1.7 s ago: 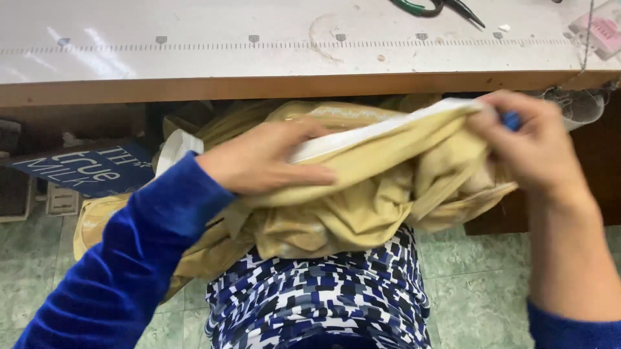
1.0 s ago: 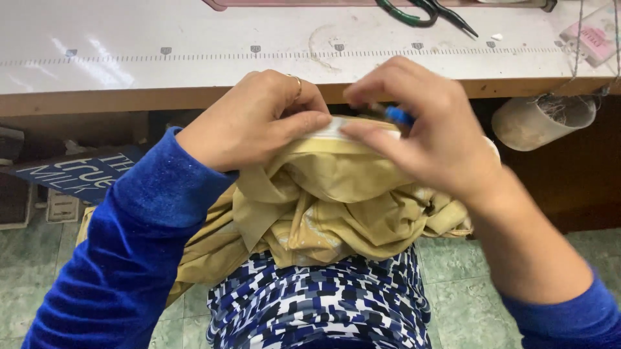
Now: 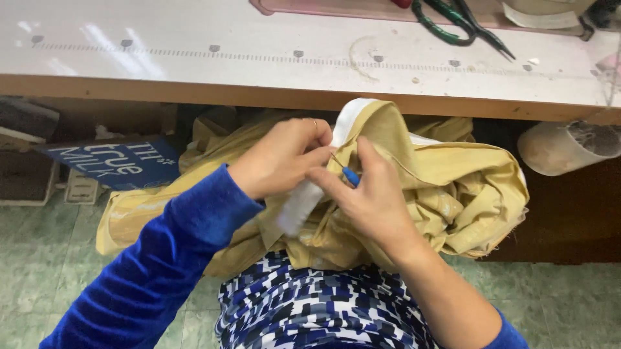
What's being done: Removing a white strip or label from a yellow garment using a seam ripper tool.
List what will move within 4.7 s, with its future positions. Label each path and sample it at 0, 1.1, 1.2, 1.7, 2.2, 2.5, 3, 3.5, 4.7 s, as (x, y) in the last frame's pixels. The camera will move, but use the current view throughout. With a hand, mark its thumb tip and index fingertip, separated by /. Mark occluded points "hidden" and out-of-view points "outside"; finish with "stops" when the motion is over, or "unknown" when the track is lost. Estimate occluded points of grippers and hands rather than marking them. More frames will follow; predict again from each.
yellow patterned garment: (335, 218) (371, 211) (368, 209) (360, 212) (364, 224) (359, 218) (363, 229) (381, 225) (325, 193)
white fabric strip: (342, 128) (330, 156) (352, 152) (346, 149) (240, 175) (291, 163) (290, 145) (302, 140) (194, 109)
blue seam ripper: (348, 174) (585, 167) (502, 168) (486, 181) (400, 200) (534, 224) (473, 207) (490, 222) (479, 211)
left hand: (333, 149)/(330, 157) (308, 150)/(307, 132) (347, 145)/(346, 132) (329, 139)/(311, 151) (389, 162)/(362, 171) (241, 142)/(221, 150) (419, 192)/(410, 187) (449, 195)/(425, 190) (162, 92)/(145, 122)
right hand: (311, 174)/(344, 160) (547, 137)/(543, 136) (448, 155)/(468, 128) (482, 191)/(469, 181) (393, 187)/(407, 196) (516, 218)/(507, 206) (438, 218)/(444, 199) (455, 226)/(493, 232) (442, 213)/(426, 211)

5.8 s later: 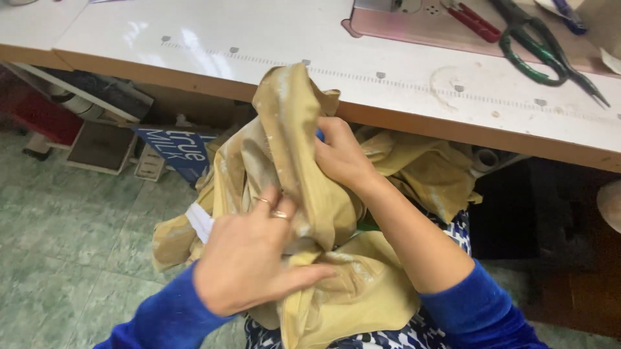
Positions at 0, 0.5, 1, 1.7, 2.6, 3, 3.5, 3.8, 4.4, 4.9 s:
yellow patterned garment: (306, 208) (263, 177) (218, 192) (381, 224) (411, 245) (406, 244) (397, 234) (381, 226) (369, 236) (386, 238)
white fabric strip: (200, 221) hidden hidden (256, 191) (420, 196) (394, 191) (412, 182) (332, 134) (384, 179) (332, 160)
blue seam ripper: (319, 135) (348, 222) (308, 205) outside (562, 226) (442, 176) (506, 191) outside (443, 251) (484, 245)
left hand: (331, 273)/(294, 205) (217, 225)/(226, 203) (50, 334)/(57, 314) (362, 177)/(353, 156) (430, 170)/(398, 184) (435, 104)/(430, 185) (414, 153)/(425, 161) (283, 91)/(252, 125) (360, 174)/(319, 185) (318, 133)/(318, 140)
right hand: (300, 134)/(300, 144) (326, 234)/(336, 182) (302, 217)/(267, 185) (617, 219)/outside (481, 213)/(483, 192) (400, 166)/(428, 194) (485, 180)/(476, 190) outside (392, 238)/(389, 230) (450, 235)/(445, 258)

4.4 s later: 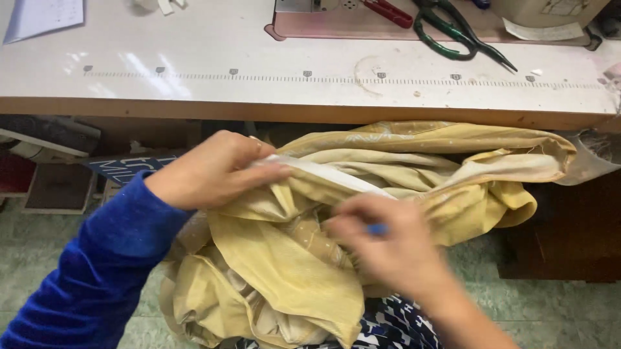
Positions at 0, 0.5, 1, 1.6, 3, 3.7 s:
yellow patterned garment: (310, 228) (332, 227) (341, 225) (348, 228) (332, 231) (348, 225)
white fabric strip: (315, 172) (270, 162) (300, 191) (229, 193) (325, 202) (257, 189)
blue seam ripper: (376, 229) (420, 215) (555, 233) (399, 190) (346, 225) (438, 261)
left hand: (291, 172)/(255, 188) (249, 139)/(253, 145) (283, 166)/(273, 157) (357, 200)/(322, 203) (338, 185)/(289, 197) (352, 265)/(346, 219)
right hand: (328, 226)/(327, 219) (388, 212)/(390, 234) (509, 237)/(495, 228) (371, 198)/(386, 198) (317, 228)/(348, 245) (416, 266)/(407, 224)

